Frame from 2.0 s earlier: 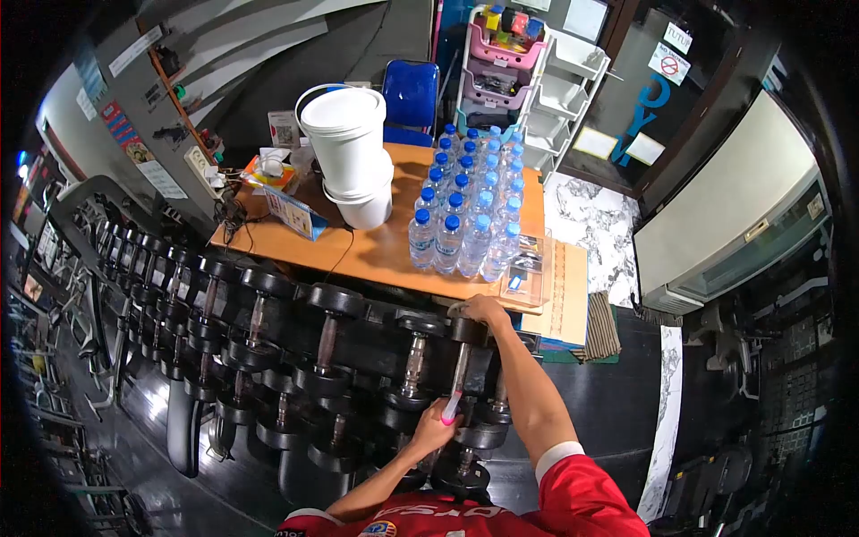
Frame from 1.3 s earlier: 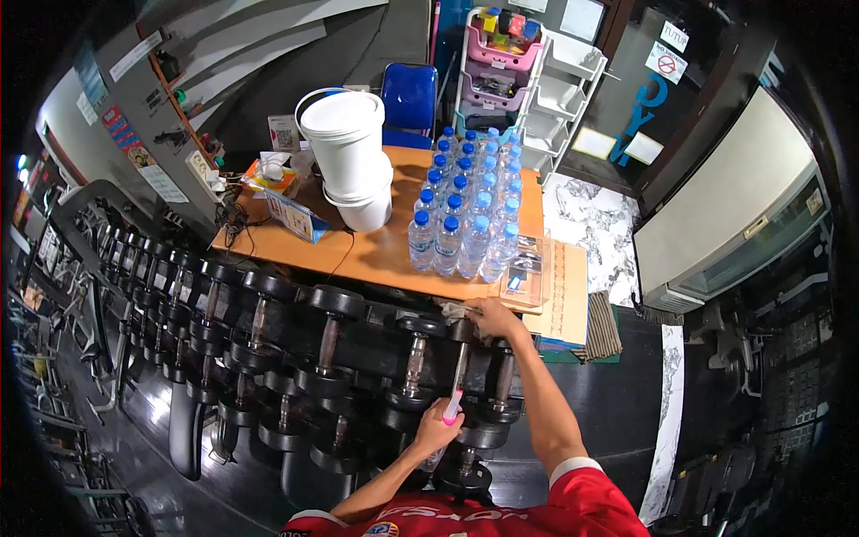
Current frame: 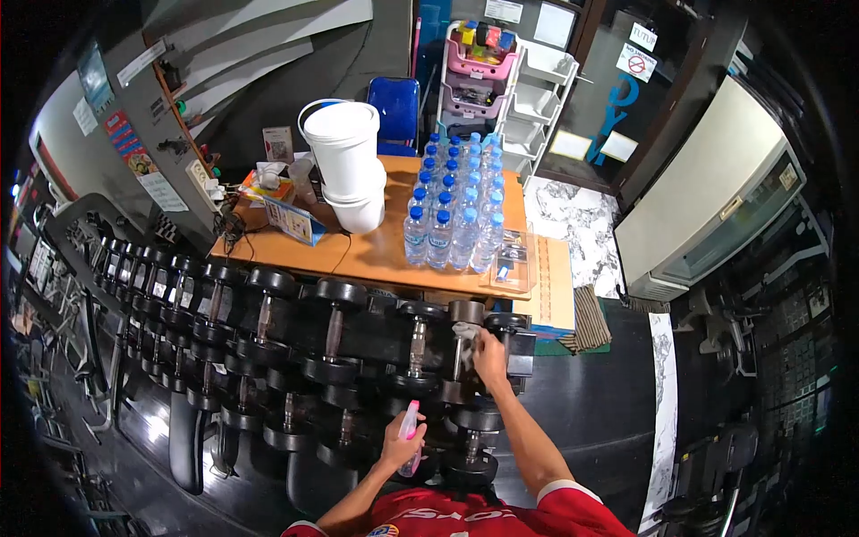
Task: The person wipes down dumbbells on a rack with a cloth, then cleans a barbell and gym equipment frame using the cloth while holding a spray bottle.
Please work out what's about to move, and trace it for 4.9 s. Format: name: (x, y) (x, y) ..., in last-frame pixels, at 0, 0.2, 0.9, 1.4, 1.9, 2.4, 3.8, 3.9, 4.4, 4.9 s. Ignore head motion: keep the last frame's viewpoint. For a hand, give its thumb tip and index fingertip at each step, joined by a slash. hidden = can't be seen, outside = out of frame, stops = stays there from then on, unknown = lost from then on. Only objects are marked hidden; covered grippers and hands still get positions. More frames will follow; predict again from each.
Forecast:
gray cleaning cloth: (467, 336) (464, 328) (463, 328) (460, 350) (466, 371) (431, 369) (442, 408) (439, 421) (454, 409) (456, 421)
right hand: (479, 343)/(476, 333) (477, 331)/(481, 321) (466, 355)/(463, 335) (472, 351)/(468, 339) (478, 364)/(478, 361) (439, 371)/(441, 366) (447, 428)/(439, 417) (447, 433)/(441, 424) (461, 395)/(457, 387) (465, 419)/(457, 411)

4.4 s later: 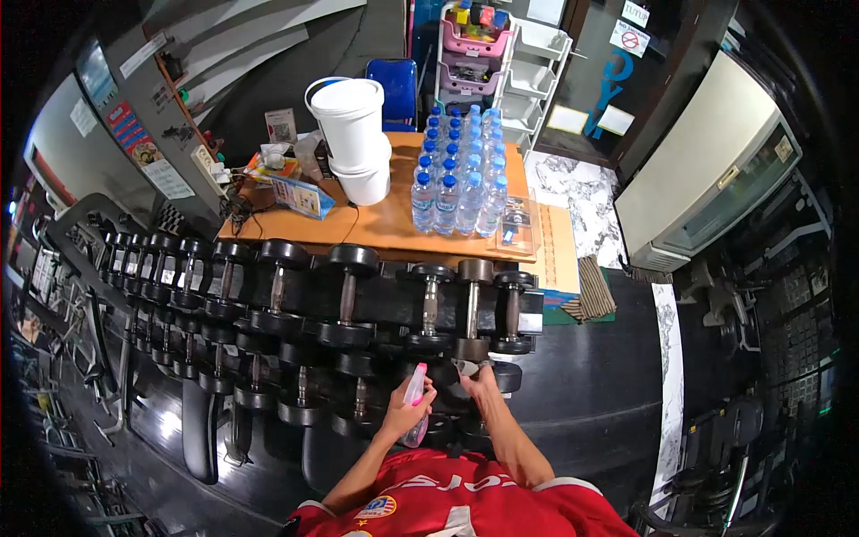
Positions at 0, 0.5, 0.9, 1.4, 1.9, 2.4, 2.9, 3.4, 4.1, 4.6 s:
clear spray bottle with pink and white nozzle: (415, 403) (418, 397) (416, 403) (424, 417) (464, 391) (494, 334) (501, 317) (493, 359) stops
gray cleaning cloth: (467, 371) (470, 382) (460, 368) (524, 359) (536, 377) (556, 357) (554, 321) (511, 265) stops
left hand: (434, 392)/(428, 382) (435, 386)/(431, 378) (436, 391)/(432, 381) (445, 405)/(440, 395) (480, 385)/(479, 364) (520, 312)/(513, 308) (525, 297)/(518, 296) (520, 343)/(510, 341) stops
right hand: (474, 357)/(469, 349) (478, 380)/(470, 372) (473, 358)/(466, 351) (537, 361)/(524, 350) (548, 380)/(537, 367) (568, 361)/(557, 347) (570, 318)/(554, 310) (516, 270)/(518, 257) (530, 286)/(520, 277) (511, 281)/(504, 273)

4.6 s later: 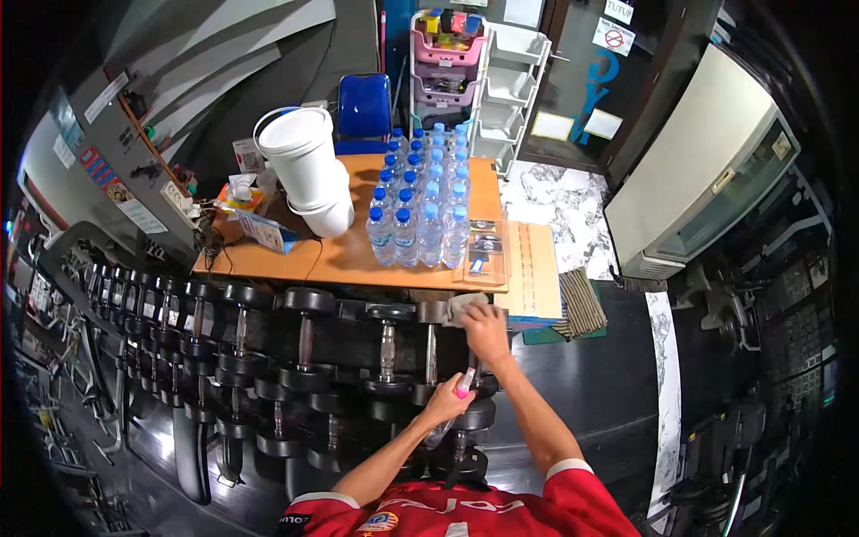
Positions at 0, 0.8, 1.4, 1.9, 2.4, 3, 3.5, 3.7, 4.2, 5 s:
clear spray bottle with pink and white nozzle: (451, 408) (451, 408) (454, 411) (450, 412) (441, 435) (448, 439) (456, 435) (458, 433) (438, 442) (427, 466)
gray cleaning cloth: (464, 310) (490, 347) (462, 334) (516, 340) (483, 377) (465, 361) (473, 384) (498, 385) (465, 381) (477, 369)
left hand: (477, 391)/(468, 383) (476, 397)/(466, 387) (478, 398)/(468, 386) (473, 394)/(467, 382) (464, 422)/(461, 410) (471, 428)/(468, 417) (474, 426)/(474, 403) (475, 425)/(475, 400) (451, 436)/(449, 409) (446, 453)/(442, 447)
right hand: (470, 324)/(462, 316) (495, 331)/(498, 326) (475, 328)/(464, 327) (523, 335)/(522, 331) (494, 374)/(485, 366) (470, 362)/(473, 356) (479, 381)/(476, 374) (500, 376)/(498, 368) (461, 397)/(456, 388) (481, 373)/(482, 362)

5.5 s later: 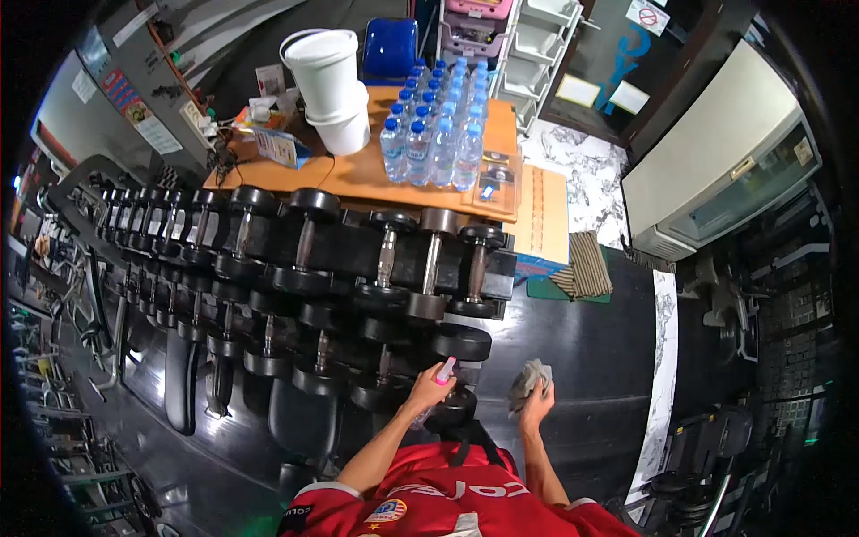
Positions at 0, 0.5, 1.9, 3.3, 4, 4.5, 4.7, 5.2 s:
clear spray bottle with pink and white nozzle: (434, 391) (433, 391) (414, 412) (387, 401) (366, 389) (376, 408) (392, 426) (413, 463)
gray cleaning cloth: (530, 384) (472, 343) (489, 343) (497, 350) (441, 369) (438, 370) (472, 370) (437, 383)
left hand: (455, 378)/(450, 375) (452, 379)/(448, 377) (428, 403)/(426, 401) (402, 400)/(400, 397) (381, 389)/(380, 385) (390, 404)/(388, 401) (407, 419)/(405, 417) (426, 455)/(424, 452)
right hand: (541, 379)/(538, 374) (471, 369)/(461, 357) (486, 331)/(484, 330) (496, 348)/(494, 340) (455, 368)/(451, 360) (454, 369)/(446, 359) (475, 376)/(479, 368) (437, 397)/(433, 392)

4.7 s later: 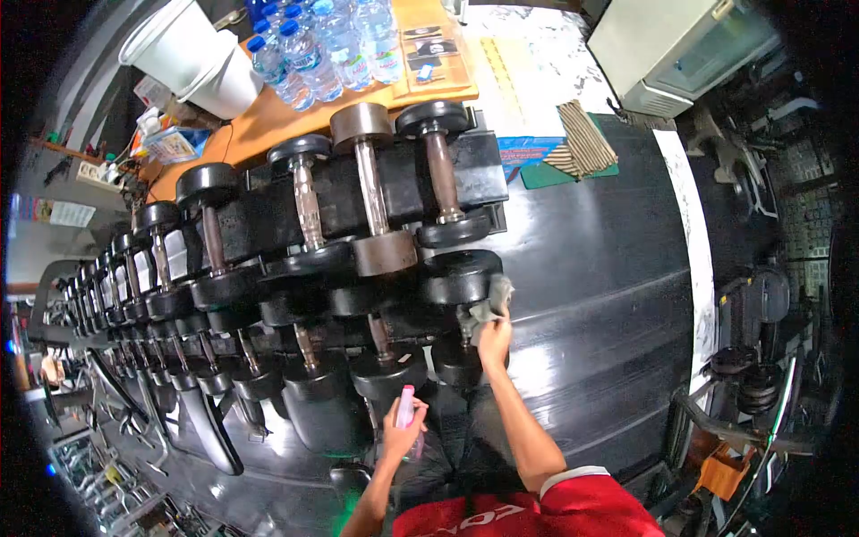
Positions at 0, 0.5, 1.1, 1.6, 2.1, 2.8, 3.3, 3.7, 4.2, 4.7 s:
clear spray bottle with pink and white nozzle: (408, 419) (451, 452) (445, 464) (446, 465) (447, 464) (434, 471) (415, 486) (410, 486) (413, 497) (433, 470)
gray cleaning cloth: (487, 307) (449, 337) (432, 353) (471, 324) (437, 346) (494, 351) (448, 375) (449, 377) (520, 344) (470, 432)
left hand: (424, 404)/(421, 401) (464, 437)/(460, 433) (454, 451)/(449, 449) (457, 452)/(453, 450) (459, 452)/(455, 450) (446, 462)/(443, 458) (427, 481)/(423, 476) (423, 480)/(419, 476) (425, 491)/(422, 487) (441, 461)/(436, 453)
right hand: (494, 314)/(496, 302) (455, 356)/(449, 350) (449, 361)/(443, 357) (487, 335)/(486, 331) (440, 354)/(432, 345) (506, 359)/(505, 346) (464, 390)/(459, 380) (475, 389)/(459, 383) (514, 360)/(517, 349) (476, 428)/(475, 419)

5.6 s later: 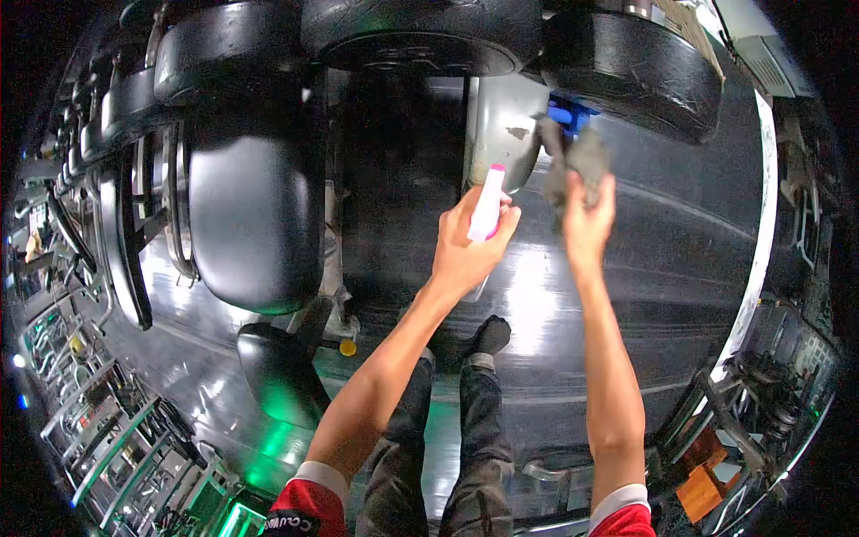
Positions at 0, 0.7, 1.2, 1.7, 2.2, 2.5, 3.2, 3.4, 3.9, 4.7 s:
clear spray bottle with pink and white nozzle: (485, 222) (428, 290) (402, 314) (393, 329) (388, 381) (413, 499) hidden hidden hidden hidden
gray cleaning cloth: (574, 161) (511, 162) (535, 150) (510, 145) (500, 211) (543, 400) outside outside hidden hidden
left hand: (511, 212)/(504, 204) (455, 277)/(451, 272) (428, 301)/(427, 291) (419, 317)/(420, 304) (431, 373)/(425, 346) (450, 510)/(448, 484) unknown
right hand: (573, 174)/(584, 158) (528, 191)/(530, 158) (560, 139)/(562, 125) (514, 180)/(521, 137) (496, 250)/(478, 232) (557, 405)/(567, 377) outside outside unknown

